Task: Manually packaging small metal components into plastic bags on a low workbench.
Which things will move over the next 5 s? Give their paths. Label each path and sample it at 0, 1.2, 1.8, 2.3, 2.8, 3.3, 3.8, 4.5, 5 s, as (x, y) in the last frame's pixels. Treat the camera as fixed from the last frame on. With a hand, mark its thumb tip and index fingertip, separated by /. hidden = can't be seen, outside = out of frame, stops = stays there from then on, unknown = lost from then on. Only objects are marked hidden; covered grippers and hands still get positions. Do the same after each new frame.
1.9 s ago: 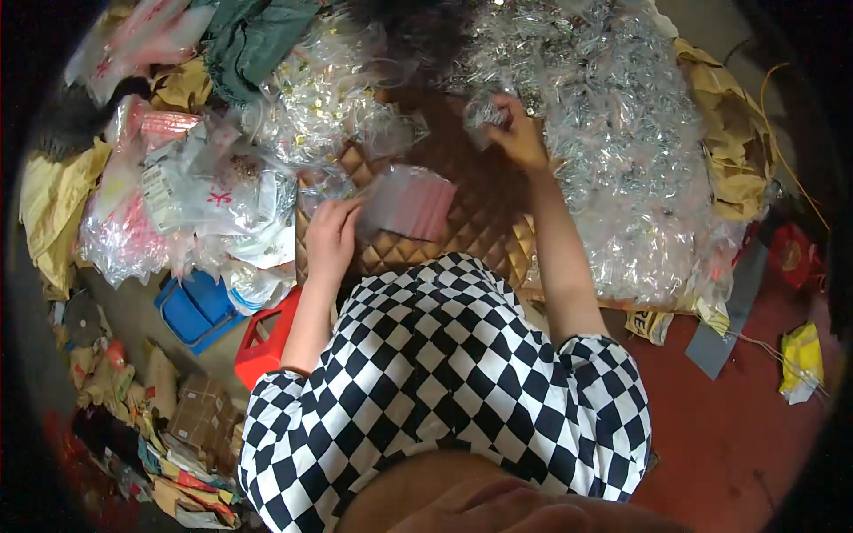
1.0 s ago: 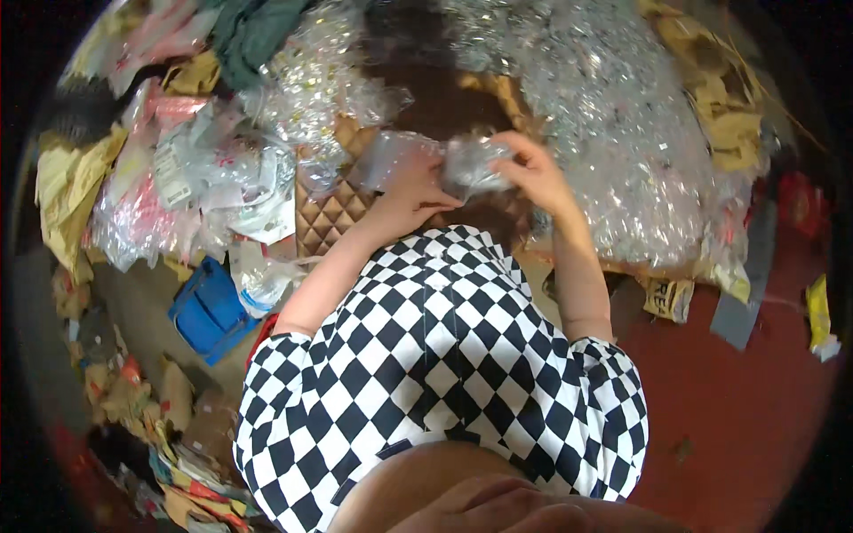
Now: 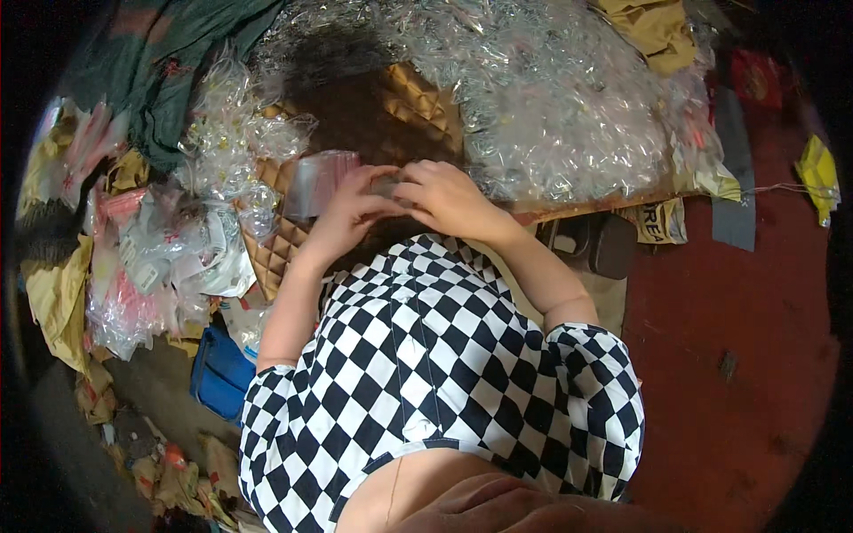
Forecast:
pile of filled clear bags: (580, 149) (553, 134) (567, 123) (589, 107) (619, 95) (658, 142) stops
clear zip bag: hidden hidden hidden hidden hidden hidden hidden (313, 215) (346, 209)
left hand: (382, 217)/(399, 205) (447, 224)/(443, 154) (476, 251)/(453, 187) (512, 250)/(481, 187) (531, 231)/(496, 170) (381, 272)/(389, 235) (304, 271)/(277, 249) (319, 245)/(316, 243) (347, 227)/(342, 227)
right hand: (415, 214)/(403, 198) (484, 245)/(474, 224) (524, 241)/(565, 256) (554, 232)/(594, 243) (574, 212)/(611, 219) (536, 258)/(558, 251) (505, 89)/(513, 71) (341, 93)/(333, 61) (370, 64)/(368, 50)

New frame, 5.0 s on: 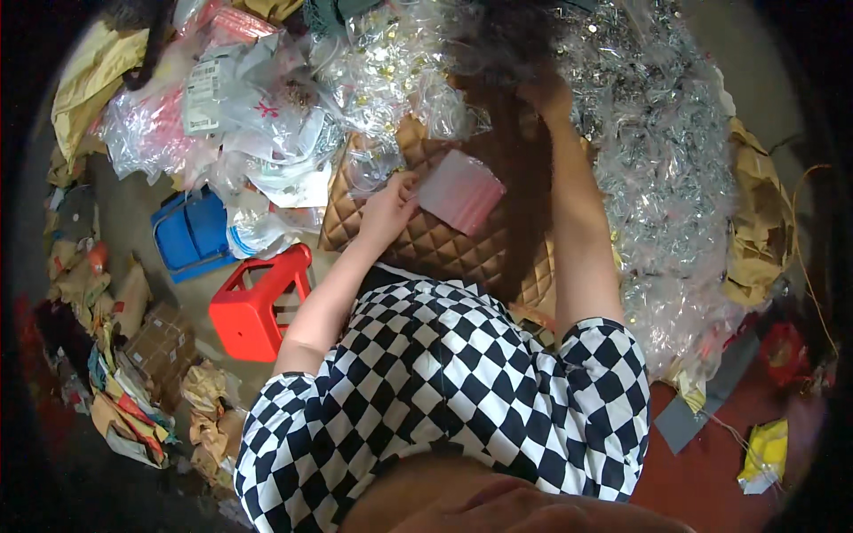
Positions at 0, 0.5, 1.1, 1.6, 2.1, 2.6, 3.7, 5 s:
small packets of metal parts: hidden hidden (618, 121) (602, 171) (548, 238) (513, 245) (614, 259) hidden
clear zip bag: (425, 183) (443, 175) (449, 182) (443, 121) (529, 217) (513, 245) (614, 259) hidden
left hand: (414, 197)/(410, 194) (423, 186)/(426, 181) (440, 200)/(433, 197) (422, 159)/(427, 144) (474, 244)/(503, 250) (483, 254)/(510, 262) (373, 191)/(387, 181) (382, 202)/(376, 195)
right hand: (529, 87)/(536, 74) (491, 137)/(497, 113) (639, 120)/(642, 106) (608, 185)/(609, 167) (545, 249)/(547, 224) (515, 279)/(523, 251) (632, 264)/(638, 262) (585, 103)/(591, 102)

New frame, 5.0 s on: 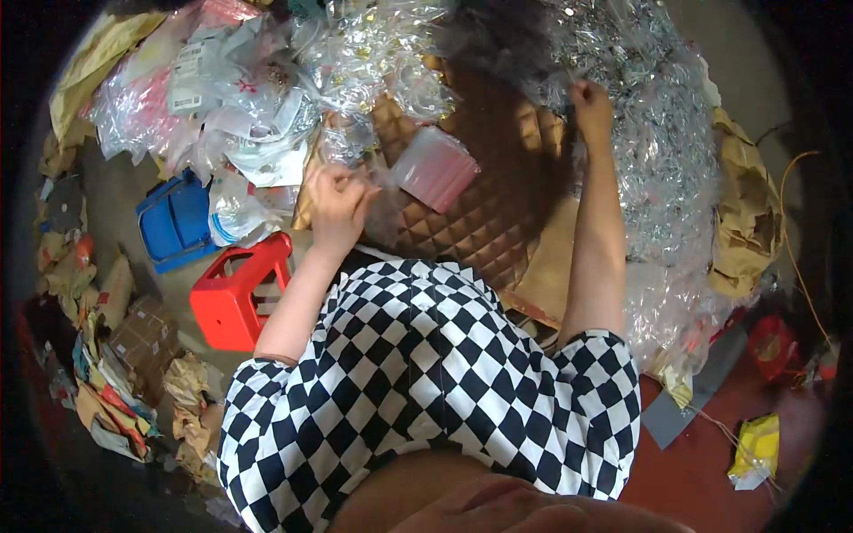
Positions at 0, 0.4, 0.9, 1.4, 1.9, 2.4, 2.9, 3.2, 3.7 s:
small packets of metal parts: (549, 91) (472, 121) (487, 159) (485, 194) (516, 222) (507, 221) (494, 218) (508, 239) (592, 254)
clear zip bag: (380, 197) (395, 136) (441, 159) (478, 191) (496, 209) (502, 220) (494, 218) (516, 233) (592, 254)
left hand: (371, 190)/(365, 182) (379, 188)/(385, 150) (413, 168)/(416, 157) (466, 198)/(473, 178) (454, 212)/(473, 209) (467, 236)/(480, 234) (472, 245)/(488, 246) (496, 221)/(518, 223) (367, 165)/(380, 144)
right hand: (574, 91)/(580, 90) (485, 103)/(489, 88) (488, 143)/(492, 135) (506, 201)/(506, 191) (530, 204)/(527, 193) (524, 203)/(521, 188) (509, 251)/(496, 234) (530, 256)/(524, 244) (603, 255)/(614, 248)

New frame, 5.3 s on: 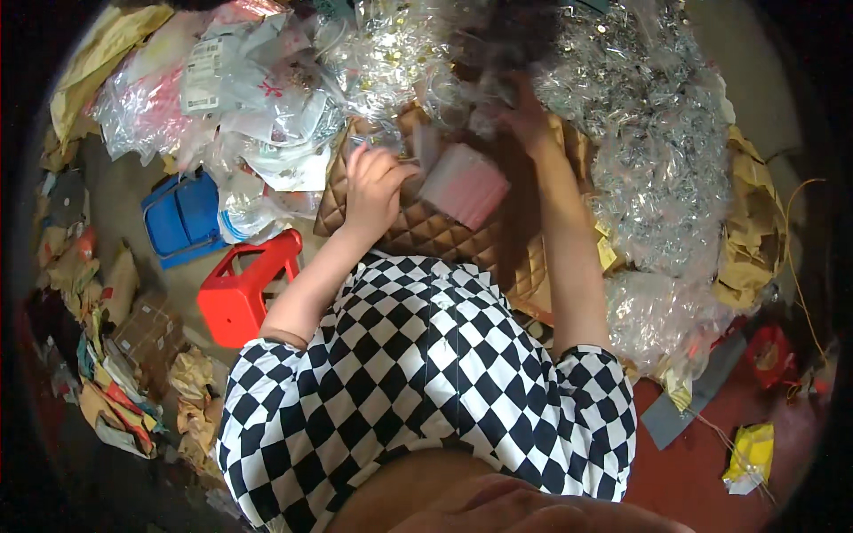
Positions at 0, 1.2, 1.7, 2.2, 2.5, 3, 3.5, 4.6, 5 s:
small packets of metal parts: (488, 107) (492, 230) (493, 250) (528, 230) (592, 270) hidden hidden hidden hidden
clear zip bag: (421, 149) (484, 224) (493, 250) (528, 230) (595, 269) hidden hidden hidden hidden
small packets of metal parts: hidden hidden hidden hidden hidden (564, 183) (529, 90) (510, 147) (510, 212)
clear zip bag: hidden hidden hidden hidden hidden (409, 177) (416, 201) (465, 168) (500, 207)
left hand: (402, 177)/(411, 164) (471, 245)/(487, 244) (469, 260)/(494, 265) (445, 166)/(464, 146) (385, 186)/(403, 168) (394, 184)/(398, 182) (411, 208)/(405, 202) (429, 197)/(455, 182) (472, 228)/(492, 229)
right hand: (497, 107)/(514, 77) (513, 247)/(510, 222) (505, 262)/(504, 240) (564, 251)/(557, 240) (596, 271)/(613, 269) (553, 187)/(564, 170) (539, 76)/(542, 66) (510, 163)/(520, 133) (510, 234)/(513, 199)

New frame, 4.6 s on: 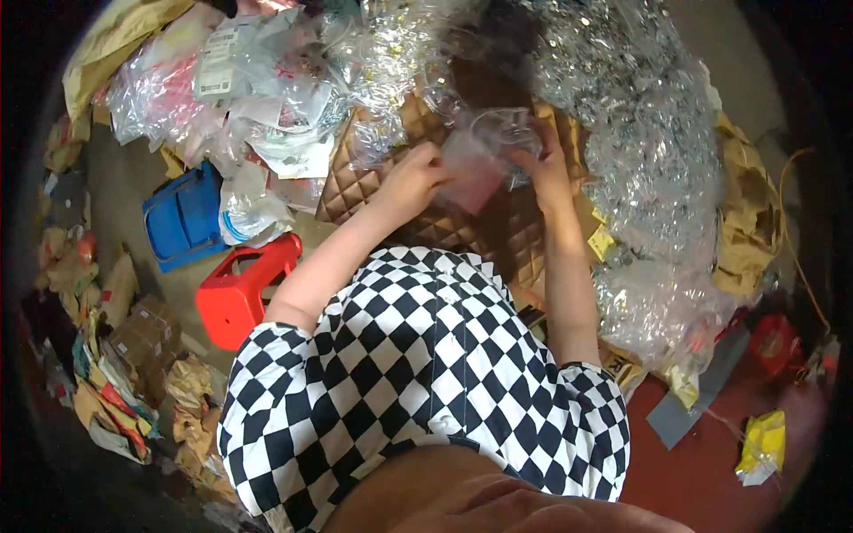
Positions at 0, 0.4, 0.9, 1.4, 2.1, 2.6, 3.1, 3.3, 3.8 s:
small packets of metal parts: (510, 136) (513, 199) (501, 218) (474, 205) (595, 259) hidden hidden hidden hidden
clear zip bag: (467, 157) (503, 194) (502, 216) (474, 205) (595, 259) hidden hidden hidden hidden
small packets of metal parts: hidden hidden hidden hidden hidden (612, 218) (530, 73) (539, 79) (483, 103)
clear zip bag: hidden hidden hidden hidden hidden (421, 161) (441, 172) (442, 176) (431, 134)
left hand: (432, 188)/(457, 172) (475, 216)/(495, 217) (469, 224)/(490, 228) (464, 228)/(476, 227) (400, 173)/(412, 148) (402, 167)/(412, 159) (432, 184)/(424, 180) (432, 184)/(420, 175) (409, 175)/(421, 147)
right hand: (511, 152)/(520, 122) (514, 220)/(515, 185) (519, 212)/(524, 204) (488, 221)/(487, 208) (606, 268)/(613, 259) (613, 220)/(625, 213) (530, 88)/(545, 69) (528, 73)/(538, 64) (490, 111)/(493, 90)

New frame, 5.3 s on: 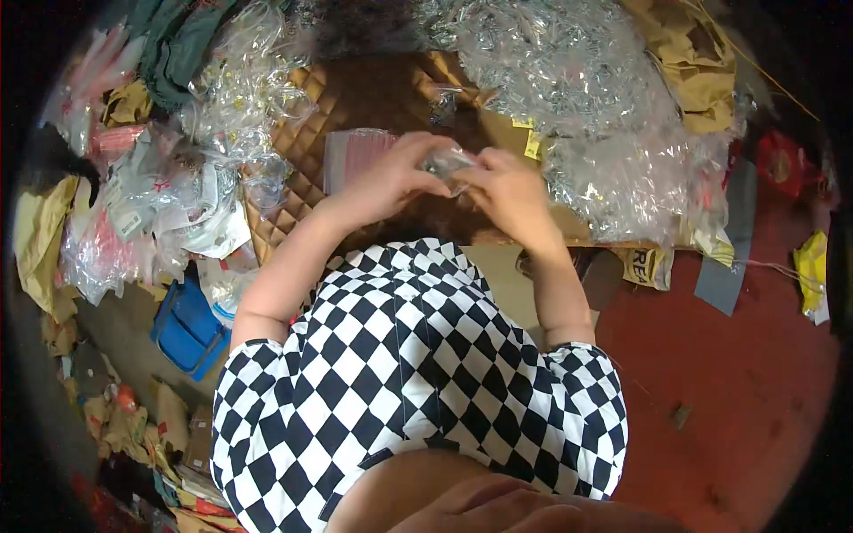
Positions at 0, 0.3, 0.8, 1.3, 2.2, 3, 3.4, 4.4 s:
small packets of metal parts: (449, 165) (460, 169) (555, 172) hidden hidden hidden hidden hidden
clear zip bag: (446, 165) (460, 169) (555, 172) hidden hidden hidden hidden hidden
small packets of metal parts: (444, 105) (444, 105) (444, 105) (408, 116) (360, 38) (348, 151) (419, 166) (436, 198)
clear zip bag: hidden hidden hidden (363, 187) (340, 166) (395, 150) (414, 173) (421, 197)
left hand: (422, 194)/(444, 192) (430, 201)/(465, 191) (333, 189)/(331, 168) (348, 201)/(350, 194) (350, 165)/(337, 163) (384, 175)/(397, 148) (388, 201)/(403, 181) (412, 219)/(424, 209)
right hand: (479, 199)/(463, 177) (466, 191)/(451, 177) (564, 182)/(578, 176) (432, 113)/(438, 94) (420, 47)/(418, 29) (430, 154)/(419, 116) (442, 178)/(434, 152) (444, 213)/(433, 198)

